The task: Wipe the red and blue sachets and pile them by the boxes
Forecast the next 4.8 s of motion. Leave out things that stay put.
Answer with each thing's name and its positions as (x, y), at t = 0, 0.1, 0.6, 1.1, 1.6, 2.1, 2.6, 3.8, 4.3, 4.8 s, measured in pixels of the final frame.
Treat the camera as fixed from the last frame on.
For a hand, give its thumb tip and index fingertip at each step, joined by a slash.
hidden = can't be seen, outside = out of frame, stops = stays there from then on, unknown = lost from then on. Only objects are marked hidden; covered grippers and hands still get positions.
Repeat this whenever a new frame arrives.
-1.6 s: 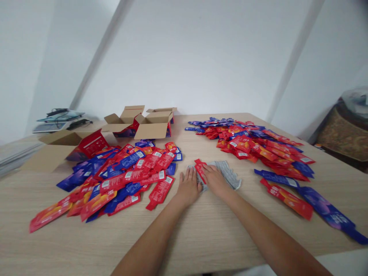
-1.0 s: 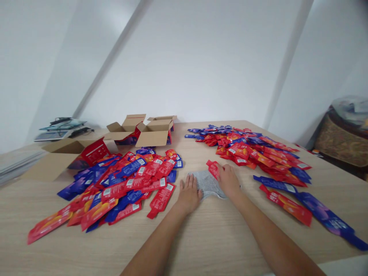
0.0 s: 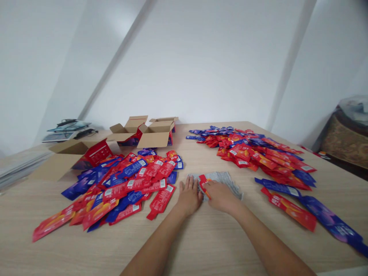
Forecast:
grey cloth: (219, 182) (219, 181) (222, 180) (219, 180) (210, 184) (211, 192) (211, 189) (217, 179) (208, 184) (217, 180)
red sachet: (205, 186) (204, 181) (204, 182) (203, 174) (209, 170) (210, 168) (168, 164) (164, 166) stops
red sachet: hidden hidden hidden hidden hidden hidden hidden (202, 178) (218, 172) (200, 175)
right hand: (210, 197)/(204, 189) (211, 192)/(204, 182) (209, 182)/(205, 172) (207, 187)/(203, 176) (209, 180)/(207, 170) (214, 168)/(211, 160) (237, 164)/(239, 165) (205, 176)/(202, 171) (221, 178)/(214, 169) (205, 174)/(200, 166)

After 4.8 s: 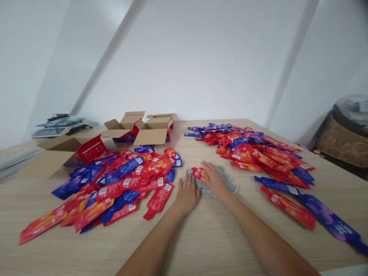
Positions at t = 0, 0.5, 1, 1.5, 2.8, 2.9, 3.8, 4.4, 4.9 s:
grey cloth: (216, 179) (206, 183) (211, 184) (212, 182) (211, 177) (209, 176) (206, 185) (218, 179) (216, 176)
red sachet: (200, 174) (212, 171) (203, 176) (204, 184) (207, 188) (211, 188) (162, 166) stops
red sachet: hidden hidden hidden hidden hidden hidden (245, 159) (208, 186) (199, 180)
left hand: (200, 189)/(195, 177) (200, 189)/(196, 178) (203, 190)/(197, 178) (208, 197)/(196, 178) (207, 194)/(198, 177) (207, 194)/(207, 182) (176, 171)/(179, 172) (201, 191)/(196, 178) (196, 187)/(193, 176)
right hand: (205, 172)/(199, 164) (213, 176)/(212, 169) (207, 172)/(206, 161) (206, 193)/(206, 189) (207, 183)/(209, 188) (210, 174)/(209, 180) (242, 160)/(240, 158) (205, 172)/(203, 168) (200, 181)/(199, 173)

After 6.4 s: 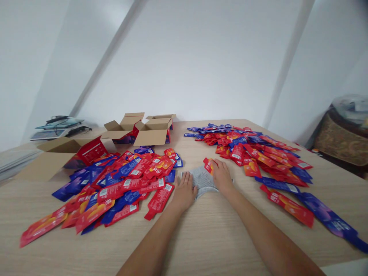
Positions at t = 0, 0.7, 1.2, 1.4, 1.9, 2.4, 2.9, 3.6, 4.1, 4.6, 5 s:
grey cloth: (204, 180) (214, 176) (204, 181) (200, 180) (202, 181) (206, 175) (207, 175) (211, 180) (207, 180) (210, 179) (206, 183)
red sachet: (209, 166) (205, 177) (213, 169) (207, 176) (211, 173) (227, 165) (190, 179) (185, 171) stops
red sachet: hidden hidden hidden hidden hidden hidden (252, 166) (249, 161) (215, 165) (219, 162) (207, 160)
left hand: (197, 186)/(193, 176) (201, 188)/(194, 177) (201, 188)/(194, 177) (200, 188)/(194, 177) (202, 189)/(195, 177) (196, 190)/(206, 184) (181, 170)/(181, 171) (206, 197)/(210, 189) (200, 190)/(200, 179) (199, 190)/(200, 181) (200, 192)/(199, 178)
right hand: (217, 171)/(211, 161) (206, 187)/(202, 184) (216, 169)/(214, 157) (213, 170)/(212, 159) (212, 182)/(209, 179) (233, 165)/(229, 156) (226, 166)/(225, 160) (241, 162)/(257, 155) (216, 175)/(217, 160) (226, 173)/(223, 157) (206, 168)/(207, 154)

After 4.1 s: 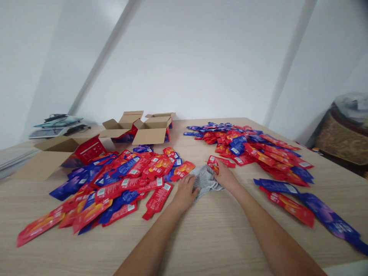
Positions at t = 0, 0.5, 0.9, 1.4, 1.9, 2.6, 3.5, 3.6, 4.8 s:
red sachet: (214, 164) (217, 161) (205, 159) (204, 171) (217, 160) (203, 167) (212, 160) (209, 161) (215, 166)
left hand: (198, 189)/(198, 178) (197, 190)/(199, 180) (198, 191)/(198, 177) (198, 191)/(194, 177) (199, 192)/(197, 179) (200, 192)/(194, 178) (202, 191)/(195, 177) (203, 191)/(195, 177) (206, 196)/(193, 176)
right hand: (215, 174)/(215, 159) (224, 172)/(222, 156) (204, 167)/(206, 153) (206, 177)/(206, 168) (223, 166)/(223, 158) (209, 176)/(204, 167) (220, 161)/(216, 150) (217, 163)/(212, 153) (221, 165)/(218, 156)

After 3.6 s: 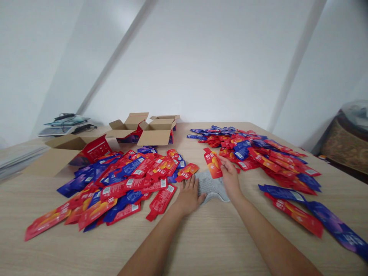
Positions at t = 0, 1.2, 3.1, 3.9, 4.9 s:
grey cloth: (212, 186) (211, 187) (207, 186) (204, 186) (216, 184)
red sachet: (213, 164) (219, 169) (192, 173) (173, 155) (173, 155)
right hand: (221, 166)/(217, 156) (225, 168)/(222, 159) (189, 172)/(188, 171) unknown

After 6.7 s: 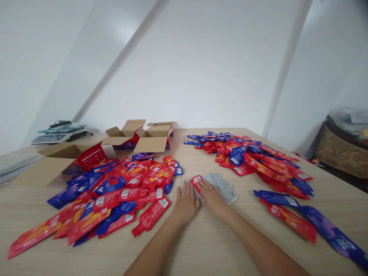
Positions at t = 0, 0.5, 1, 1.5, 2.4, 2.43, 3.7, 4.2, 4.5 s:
grey cloth: (216, 186) (212, 188) (207, 190) (206, 190) (204, 192) (205, 192) (207, 192) (210, 189) hidden
red sachet: (198, 184) (213, 177) (221, 195) (200, 184) (208, 184) (206, 189) (188, 179) (164, 174) (164, 174)
right hand: (204, 195)/(197, 185) (219, 188)/(216, 176) (225, 179)/(221, 183) (203, 198)/(197, 190) (213, 180)/(211, 171) (210, 182)/(207, 174) (191, 173)/(188, 166) (236, 176)/(240, 169) (230, 180)/(231, 175)

